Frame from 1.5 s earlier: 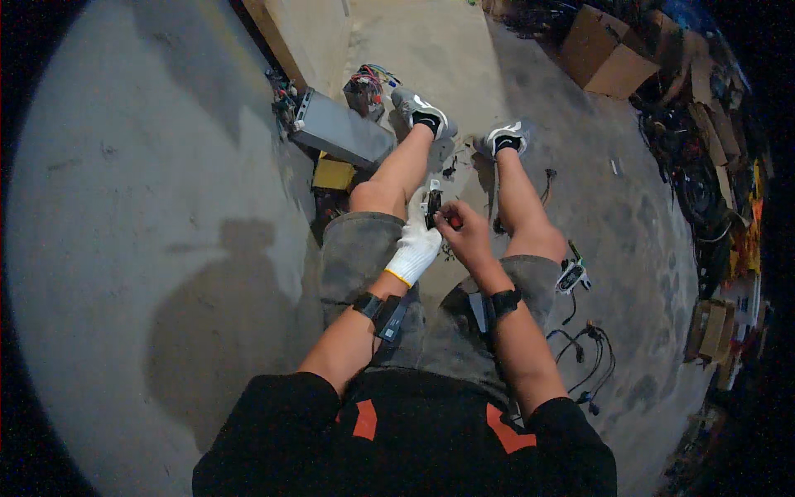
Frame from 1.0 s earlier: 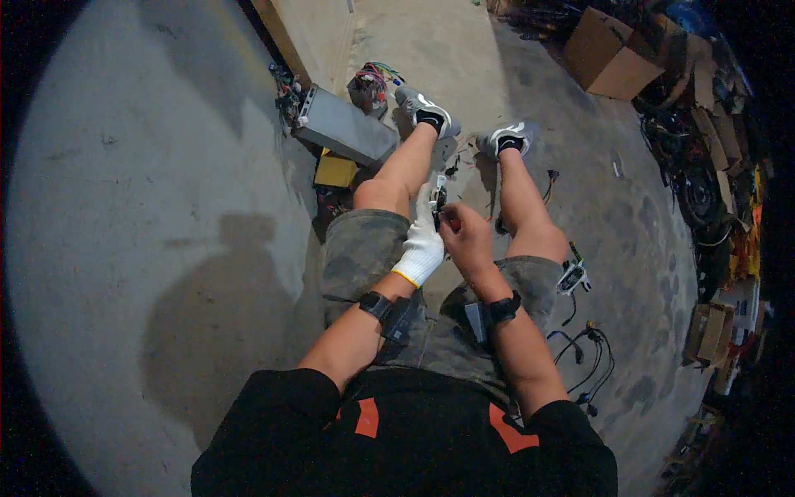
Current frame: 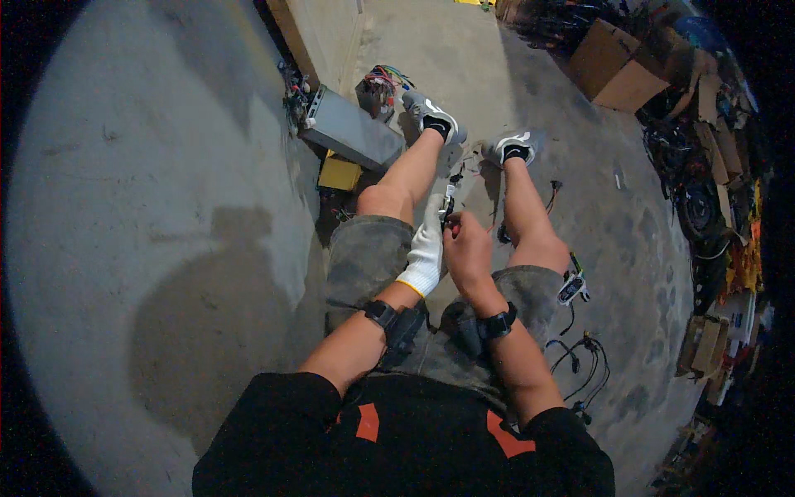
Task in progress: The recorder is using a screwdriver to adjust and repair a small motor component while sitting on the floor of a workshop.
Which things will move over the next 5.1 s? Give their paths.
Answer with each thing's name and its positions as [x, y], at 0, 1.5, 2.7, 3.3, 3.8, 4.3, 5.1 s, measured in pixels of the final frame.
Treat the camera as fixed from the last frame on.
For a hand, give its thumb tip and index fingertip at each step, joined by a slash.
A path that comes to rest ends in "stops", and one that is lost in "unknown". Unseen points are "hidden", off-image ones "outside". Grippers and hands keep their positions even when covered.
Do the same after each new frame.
small black motor component with white bracket: [448, 207] [457, 205] [533, 217] [518, 228] [504, 215] [441, 229] [443, 228]
screwdriver with red and black handle: [453, 231] hidden [550, 244] [529, 249] [511, 235] [456, 236] [460, 246]
left hand: [434, 200]/[452, 215] [449, 223]/[442, 195] [523, 245]/[513, 200] [508, 268]/[496, 210] [491, 251]/[486, 190] [450, 241]/[441, 213] [444, 248]/[434, 213]
right hand: [451, 230]/[455, 220] [455, 227]/[459, 213] [531, 240]/[550, 209] [514, 248]/[525, 213] [493, 237]/[503, 191] [440, 233]/[448, 209] [438, 232]/[446, 208]

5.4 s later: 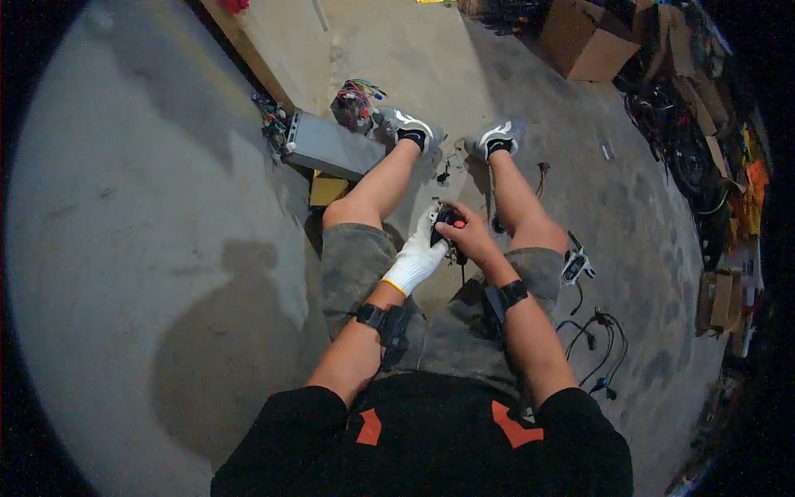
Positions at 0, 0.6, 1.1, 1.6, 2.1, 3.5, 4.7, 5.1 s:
small black motor component with white bracket: [441, 225] [446, 231] [444, 233] [439, 235] [435, 238] [430, 243] stops
screwdriver with red and black handle: [460, 240] [465, 239] [465, 240] [508, 207] [488, 202] [473, 200] stops
left hand: [445, 242]/[428, 208] [451, 232]/[442, 206] [447, 237]/[441, 210] [439, 236]/[432, 211] [437, 238]/[432, 214] [432, 241]/[426, 218] [428, 245]/[415, 216] [432, 248]/[423, 216]
right hand: [437, 226]/[439, 204] [442, 221]/[450, 206] [442, 219]/[451, 205] [537, 189]/[544, 193] [509, 188]/[523, 176] [497, 185]/[505, 168] [487, 193]/[498, 175] [491, 192]/[503, 175]

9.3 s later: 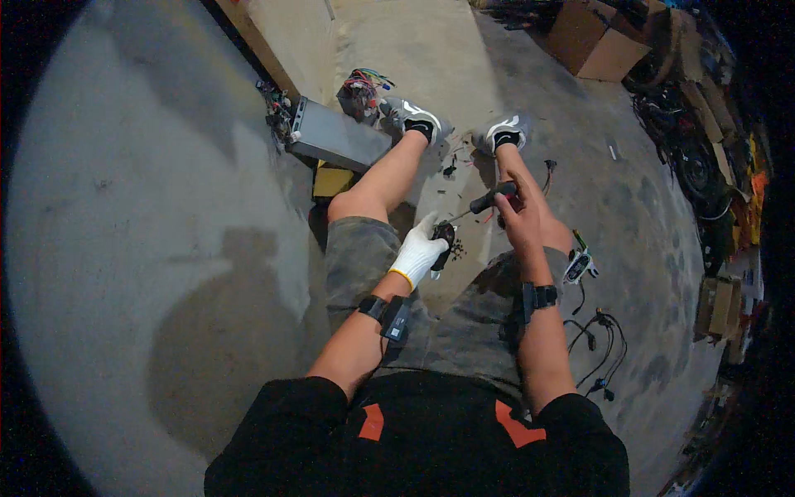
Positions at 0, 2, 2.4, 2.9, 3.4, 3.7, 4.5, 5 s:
small black motor component with white bracket: [442, 245] [442, 245] [438, 241] [425, 211] [424, 211] [423, 204] [427, 208] [428, 215]
screwdriver with red and black handle: [482, 204] [482, 201] [482, 202] [510, 188] [466, 231] [468, 248] [463, 201] [466, 211]
left hand: [441, 244]/[432, 214] [443, 243]/[436, 213] [439, 239]/[426, 208] [425, 208]/[416, 189] [413, 198]/[422, 198] [413, 193]/[424, 194] [420, 199]/[429, 192] [427, 203]/[429, 193]
right hand: [498, 196]/[508, 174] [489, 194]/[503, 172] [496, 189]/[515, 175] [501, 173]/[510, 178] [455, 233]/[464, 233] [459, 250]/[468, 249] [451, 199]/[454, 201] [450, 202]/[451, 203]

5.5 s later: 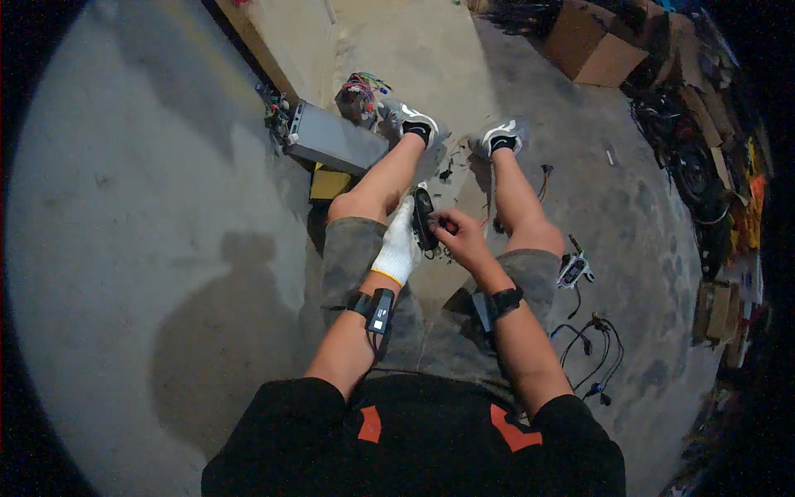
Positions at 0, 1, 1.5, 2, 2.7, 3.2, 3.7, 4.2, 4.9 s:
screwdriver with red and black handle: [451, 227] [436, 236] [431, 237] [429, 236] [432, 237] [433, 237] [493, 218] [498, 205] [480, 210]
right hand: [433, 229]/[432, 218] [426, 230]/[419, 215] [423, 233]/[418, 215] [424, 234]/[421, 217] [425, 234]/[422, 220] [423, 239]/[417, 219] [508, 190]/[522, 185] [525, 185]/[532, 180] [509, 187]/[516, 178]

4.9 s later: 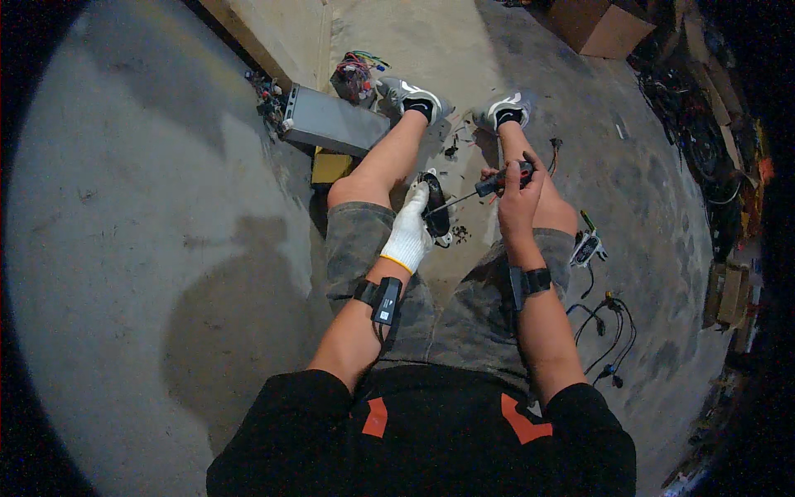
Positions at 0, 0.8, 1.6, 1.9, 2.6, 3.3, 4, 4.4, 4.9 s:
small black motor component with white bracket: [434, 206] [430, 213] [423, 217] stops
screwdriver with red and black handle: [484, 188] [479, 182] [472, 190] [475, 192] [473, 194] [469, 193] stops
left hand: [421, 186]/[429, 182] [425, 194]/[429, 190] [416, 193]/[418, 193] stops
right hand: [514, 162]/[522, 152] [507, 163]/[512, 145] [501, 168]/[501, 155] [501, 170]/[505, 154] [495, 175]/[500, 159] [491, 175]/[498, 159] [494, 173]/[502, 154] stops

